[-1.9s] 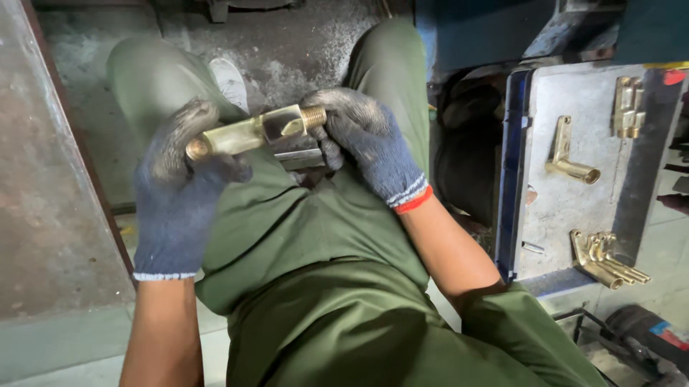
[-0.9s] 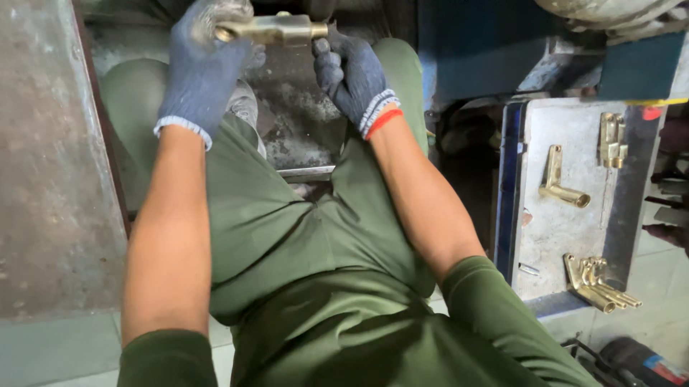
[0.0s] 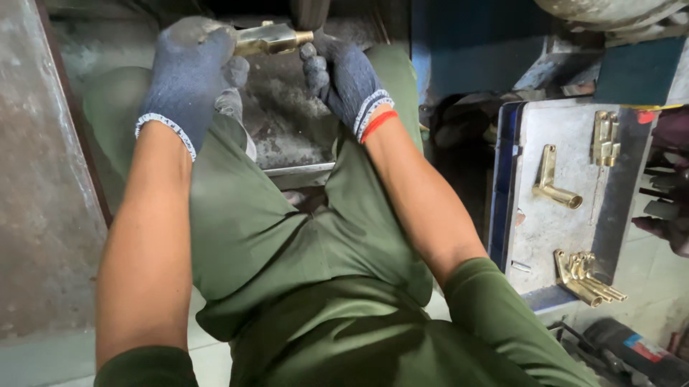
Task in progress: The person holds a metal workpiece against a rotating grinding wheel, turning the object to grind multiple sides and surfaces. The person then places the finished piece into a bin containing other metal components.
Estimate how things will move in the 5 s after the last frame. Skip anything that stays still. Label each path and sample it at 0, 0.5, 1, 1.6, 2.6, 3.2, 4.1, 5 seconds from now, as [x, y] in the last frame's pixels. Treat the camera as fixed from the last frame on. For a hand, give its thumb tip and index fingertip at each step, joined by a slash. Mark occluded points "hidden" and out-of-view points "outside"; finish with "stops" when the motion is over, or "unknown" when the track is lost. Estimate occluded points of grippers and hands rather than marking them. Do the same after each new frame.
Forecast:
brass faucet body with threaded end: [258, 41] [258, 44] [260, 43] [274, 97] [279, 38] [280, 183] [277, 43] [300, 114]
left hand: [232, 38]/[236, 45] [244, 66]/[234, 31] [237, 54]/[238, 46] [248, 111]/[249, 93] [249, 11]/[239, 33] [252, 194]/[238, 161] [238, 37]/[239, 51] [299, 153]/[288, 146]
right hand: [314, 31]/[312, 47] [320, 41]/[315, 52] [317, 29]/[315, 43] [340, 80]/[325, 84] [330, 28]/[326, 42] [365, 167]/[346, 149] [321, 32]/[316, 47] [337, 76]/[319, 69]

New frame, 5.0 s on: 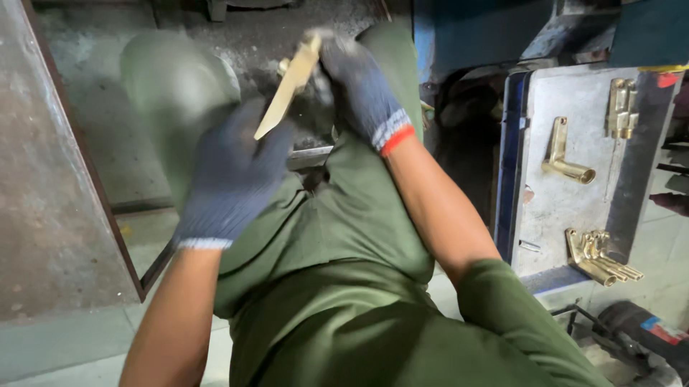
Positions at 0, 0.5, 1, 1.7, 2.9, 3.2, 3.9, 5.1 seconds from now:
brass faucet body with threaded end: [289, 86] [288, 18] [281, 94] [285, 35] [295, 145] [287, 51] [291, 85] [320, 114]
left hand: [286, 125]/[276, 120] outside/[282, 12] [285, 117]/[251, 81] [305, 35]/[279, 52] [270, 184]/[267, 156] [306, 62]/[278, 79] [278, 107]/[270, 71] [256, 108]/[270, 87]
right hand: [327, 45]/[309, 39] [286, 17]/[278, 17] [316, 50]/[307, 64] [300, 9]/[283, 25] [344, 99]/[320, 82] [305, 24]/[285, 23] [337, 38]/[330, 55] [374, 123]/[372, 102]

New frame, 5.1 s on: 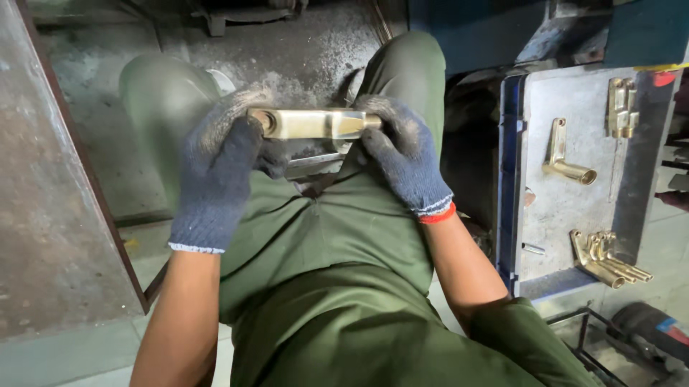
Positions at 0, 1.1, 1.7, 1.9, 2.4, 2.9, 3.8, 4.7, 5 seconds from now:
brass faucet body with threaded end: [312, 124] [280, 24] [309, 69] [292, 51] [292, 41] [289, 41] [316, 156] [282, 45] [283, 43]
left hand: [249, 120]/[262, 99] [241, 14]/[252, 28] [274, 18]/[302, 36] [270, 25]/[296, 36] [286, 19]/[294, 24] [274, 12]/[291, 18] [267, 120]/[295, 91] [272, 25]/[284, 34] [271, 14]/[290, 15]
right hand: [367, 130]/[364, 110] [324, 8]/[323, 28] [313, 122]/[339, 122] [289, 94]/[312, 93] [283, 78]/[309, 82] [281, 64]/[301, 63] [333, 214]/[347, 190] [275, 68]/[301, 72] [276, 68]/[303, 70]

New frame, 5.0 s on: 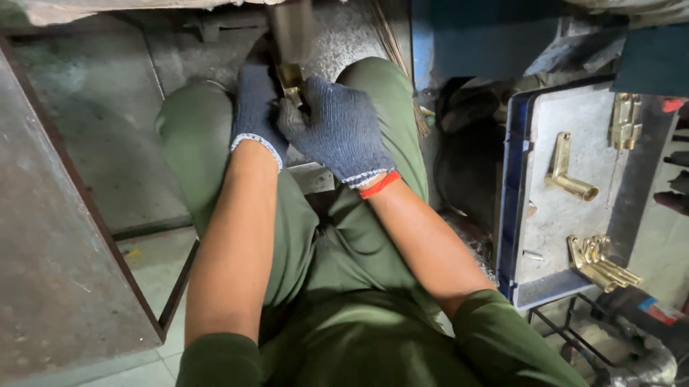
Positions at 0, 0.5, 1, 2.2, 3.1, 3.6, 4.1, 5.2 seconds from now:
brass faucet body with threaded end: [289, 73] [273, 65] [309, 222] [305, 84] [328, 188] [297, 67] [307, 79] [344, 206]
left hand: [273, 38]/[294, 40] [247, 40]/[269, 43] [254, 201]/[270, 155] [291, 60]/[306, 70] [282, 172]/[293, 158] [285, 77]/[297, 72] [296, 59]/[302, 67] [276, 210]/[298, 181]
right hand: [284, 105]/[311, 104] [275, 98]/[299, 94] [333, 269]/[352, 245] [306, 113]/[311, 146] [351, 235]/[357, 224] [297, 95]/[306, 126] [308, 111]/[319, 148] [394, 235]/[381, 229]

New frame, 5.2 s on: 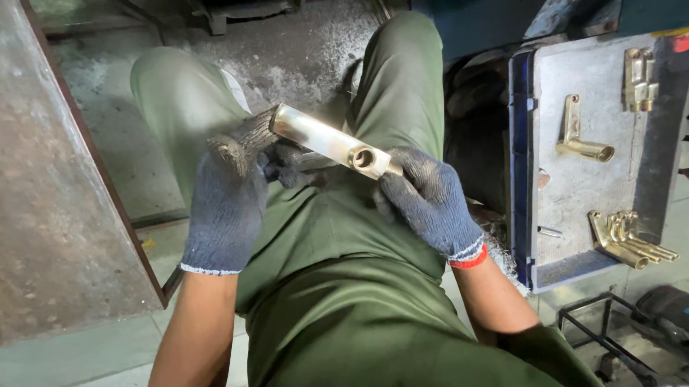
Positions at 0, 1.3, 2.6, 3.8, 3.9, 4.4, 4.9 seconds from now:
brass faucet body with threaded end: [334, 143] [292, 33] [304, 83] [275, 15] [275, 15] [321, 126] [284, 25]
left hand: [265, 142]/[287, 117] outside/[285, 4] [257, 107]/[261, 113] outside/[236, 10] outside/[232, 8] [235, 113]/[255, 103] [258, 8]/[289, 23]
right hand: [387, 174]/[375, 172] [282, 57]/[311, 75] [366, 75]/[356, 73] outside/[323, 24] [324, 0]/[325, 26] [359, 180]/[358, 152] [278, 35]/[292, 74]

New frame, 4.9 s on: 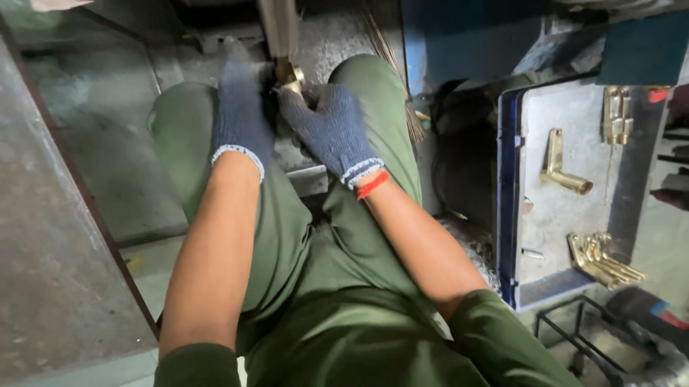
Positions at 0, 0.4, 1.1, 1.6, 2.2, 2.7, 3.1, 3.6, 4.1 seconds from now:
brass faucet body with threaded end: [285, 73] [290, 71] [319, 172] [286, 79] [281, 62] [319, 198] [332, 218] [339, 219] [361, 215]
left hand: [260, 55]/[289, 66] [254, 50]/[282, 45] [220, 157]/[237, 141] [273, 55]/[291, 71] [225, 25]/[273, 31] [239, 191]/[262, 153] [264, 236]/[293, 178] [279, 252]/[305, 188] [320, 226]/[334, 172]
right hand: [281, 88]/[293, 122] [285, 79]/[296, 114] [326, 237]/[336, 231] [280, 101]/[294, 131] [271, 63]/[286, 100] [340, 247]/[343, 248] [344, 275]/[355, 262] [342, 276]/[352, 262] [350, 278]/[362, 266]

